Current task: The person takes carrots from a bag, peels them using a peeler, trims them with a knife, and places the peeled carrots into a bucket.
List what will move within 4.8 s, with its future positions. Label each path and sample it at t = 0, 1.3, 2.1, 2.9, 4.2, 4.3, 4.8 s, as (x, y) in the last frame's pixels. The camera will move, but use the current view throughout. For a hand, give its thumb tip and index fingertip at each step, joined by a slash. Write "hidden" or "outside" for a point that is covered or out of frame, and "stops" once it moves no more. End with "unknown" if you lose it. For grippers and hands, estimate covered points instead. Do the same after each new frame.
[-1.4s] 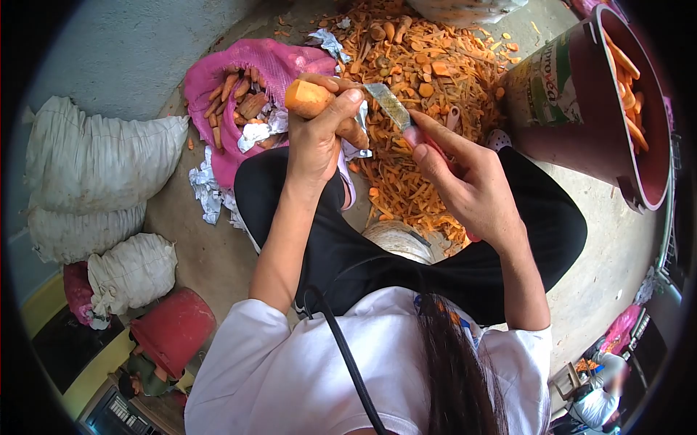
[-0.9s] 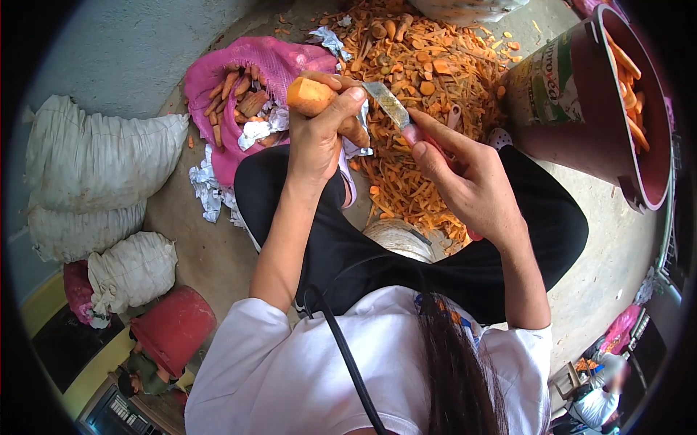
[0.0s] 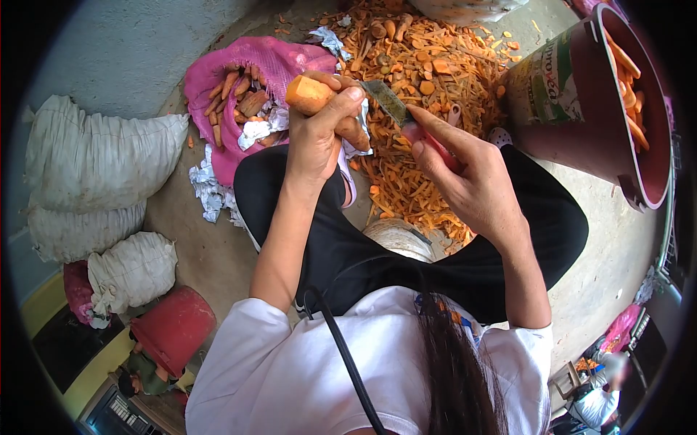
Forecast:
carrot: (328, 110) (330, 113) (364, 111) (417, 132) (401, 110) (390, 114) (401, 126)
knife with red handle: (416, 135) (423, 130) (480, 101) (468, 122) (462, 132) (432, 139) (441, 139)
left hand: (354, 97)/(336, 83) (353, 97)/(338, 84) (380, 101)/(373, 87) (420, 144)/(431, 114) (386, 76)/(380, 59) (379, 75)/(397, 78) (386, 75)/(413, 91)
right hand: (425, 147)/(417, 111) (428, 148)/(418, 104) (481, 94)/(471, 91) (433, 166)/(468, 133) (445, 120)/(441, 116) (412, 141)/(413, 130) (394, 203)/(438, 138)

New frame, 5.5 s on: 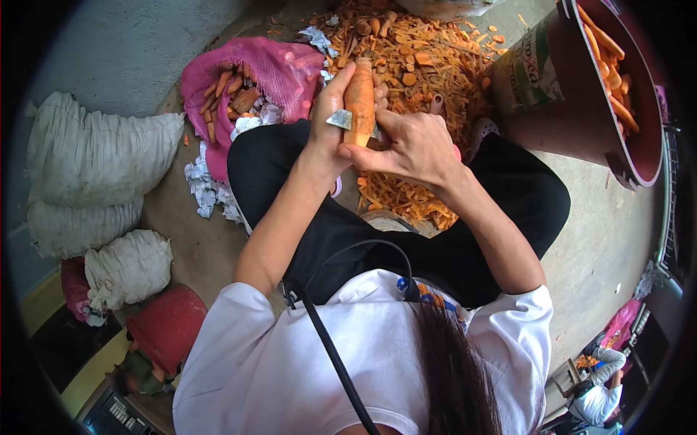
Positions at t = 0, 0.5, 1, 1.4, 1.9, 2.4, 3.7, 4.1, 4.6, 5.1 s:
carrot: (359, 103) (349, 91) (359, 102) (356, 105) (341, 91) (351, 86) (348, 93) (339, 85) (340, 94) (347, 100)
knife with red handle: (379, 132) (422, 119) (392, 100) (380, 111) (361, 138) (389, 115) (388, 105) (381, 113) (466, 81) (416, 83)
left hand: (350, 64)/(371, 79) (331, 53)/(358, 61) (338, 58)/(361, 62) (335, 62)/(355, 66) (317, 59)/(345, 62) (316, 61)/(350, 54) (310, 65)/(346, 70) (301, 58)/(336, 60) (314, 54)/(351, 60) (337, 70)/(362, 72)
right hand: (344, 164)/(388, 141) (438, 66)/(383, 90) (355, 160)/(404, 113) (351, 159)/(399, 123) (354, 159)/(376, 151) (356, 121)/(379, 89) (347, 130)/(393, 120) (355, 128)/(388, 124) (432, 81)/(463, 84) (421, 79)/(418, 82)

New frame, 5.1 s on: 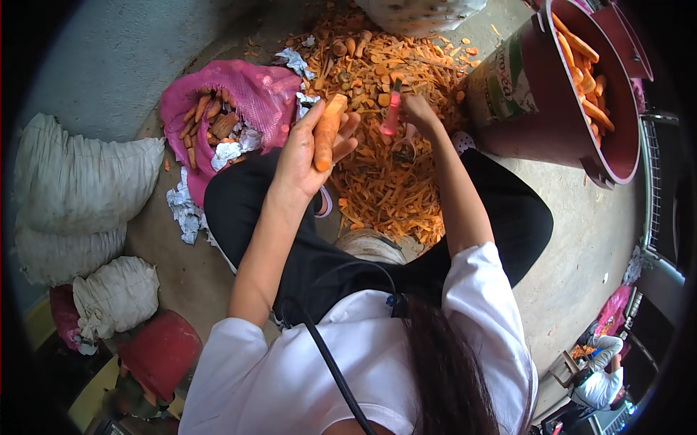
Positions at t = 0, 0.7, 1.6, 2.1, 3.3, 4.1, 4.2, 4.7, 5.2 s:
carrot: (328, 132) (330, 115) (340, 126) (366, 142) (377, 173) (366, 151) (366, 151) (373, 160) (366, 162)
knife with red handle: (393, 107) (376, 104) stops
pink vegetable peeler: (408, 139) (427, 123) (480, 192) (538, 356) (470, 229) (457, 212) (443, 205) (456, 197) (471, 167)
left hand: (317, 103)/(341, 103) (298, 91)/(330, 93) (328, 103)/(354, 104) (356, 117)/(381, 121) (368, 131)/(388, 134) (357, 129)/(373, 132) (353, 128)/(359, 145) (365, 133)/(382, 131) (354, 137)/(377, 140)
right hand: (397, 100)/(395, 104) (429, 117)/(439, 105) (435, 127)/(441, 115) (466, 91)/(464, 106) (429, 76)/(436, 92) (422, 86)/(427, 99) (411, 94)/(417, 108) (419, 76)/(426, 94) (445, 47)/(448, 66)

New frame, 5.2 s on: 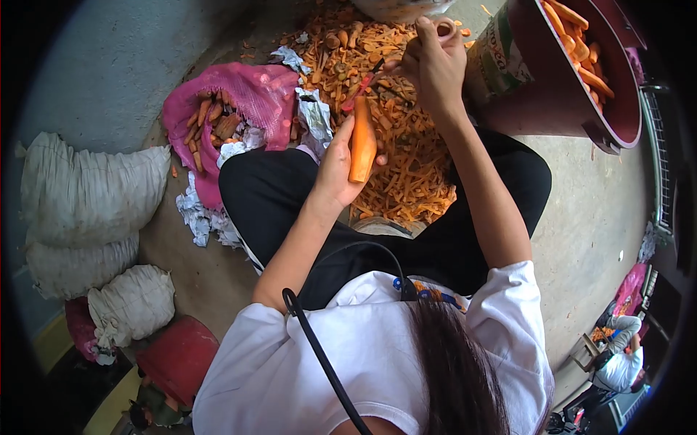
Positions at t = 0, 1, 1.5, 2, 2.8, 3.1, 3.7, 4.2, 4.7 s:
carrot: (363, 139) (361, 132) (374, 149) (379, 152) (377, 162) (381, 148) (377, 149) (375, 149) (382, 150)
pink vegetable peeler: (414, 61) (383, 119) (433, 63) (440, 54) (405, 106) (443, 55) (399, 112) (412, 100) (432, 60)
left hand: (348, 116)/(370, 117) (348, 114)/(352, 132) (359, 123)/(384, 125) (367, 127)/(393, 133) (364, 120)/(395, 132) (366, 126)/(400, 138) (364, 125)/(385, 125) (359, 126)/(386, 133) (363, 129)/(392, 147)
right hand: (423, 17)/(430, 35) (387, 63)/(397, 78) (451, 18)/(456, 35) (457, 15)/(459, 26) (412, 54)/(418, 66) (456, 18)/(456, 28) (411, 58)/(417, 74) (425, 43)/(432, 65) (442, 19)/(444, 31)

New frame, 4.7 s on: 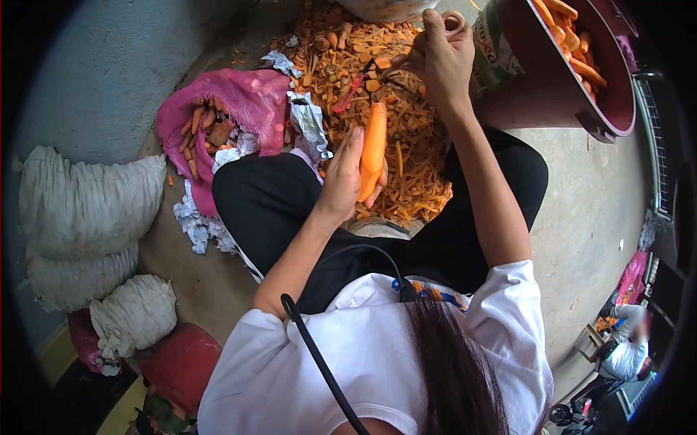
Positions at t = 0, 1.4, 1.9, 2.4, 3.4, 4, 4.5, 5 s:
carrot: (372, 150) (374, 151) (356, 137) (377, 153) (367, 137) (359, 140) (352, 130) (375, 151)
pink vegetable peeler: (418, 57) (419, 53) (383, 110) (409, 58) (387, 91) (419, 67) (382, 121) (413, 52)
left hand: (353, 130)/(383, 146) (343, 128)/(389, 146) (337, 121)/(364, 127) (357, 130)/(397, 135) (385, 152)/(371, 143) (339, 121)/(371, 133) (334, 124)/(357, 116) (355, 129)/(384, 140)
right hand: (426, 15)/(429, 27) (437, 8)/(440, 14) (395, 55)/(402, 69) (424, 13)/(426, 20) (381, 36)/(386, 38) (440, 11)/(438, 30) (389, 66)/(395, 80) (427, 12)/(425, 16)

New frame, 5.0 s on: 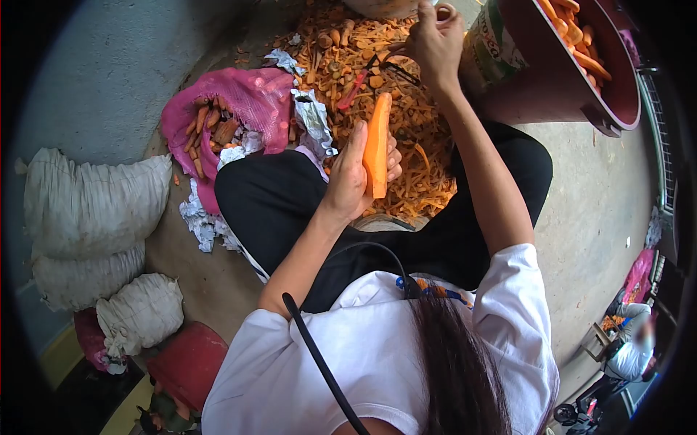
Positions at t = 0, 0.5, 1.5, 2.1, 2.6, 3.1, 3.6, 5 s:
carrot: (377, 146) (376, 148) (351, 129) (353, 126) (374, 146) (371, 158) (358, 135) (345, 126)
pink vegetable peeler: (414, 46) (406, 64) (384, 118) (374, 123) (416, 48) (391, 97) (398, 111) (378, 138)
left hand: (357, 123)/(386, 134) (354, 128)/(377, 126) (332, 115)/(363, 109) (338, 120)/(363, 113) (354, 128)/(383, 135) (347, 131)/(375, 125) (335, 113)/(371, 119) (320, 113)/(358, 132)
right hand: (427, 5)/(425, 10) (419, 8)/(422, 21) (392, 54)/(399, 72) (375, 63)/(384, 78) (427, 1)/(426, 6) (404, 32)/(412, 48) (415, 40)/(423, 64) (379, 69)/(390, 86)

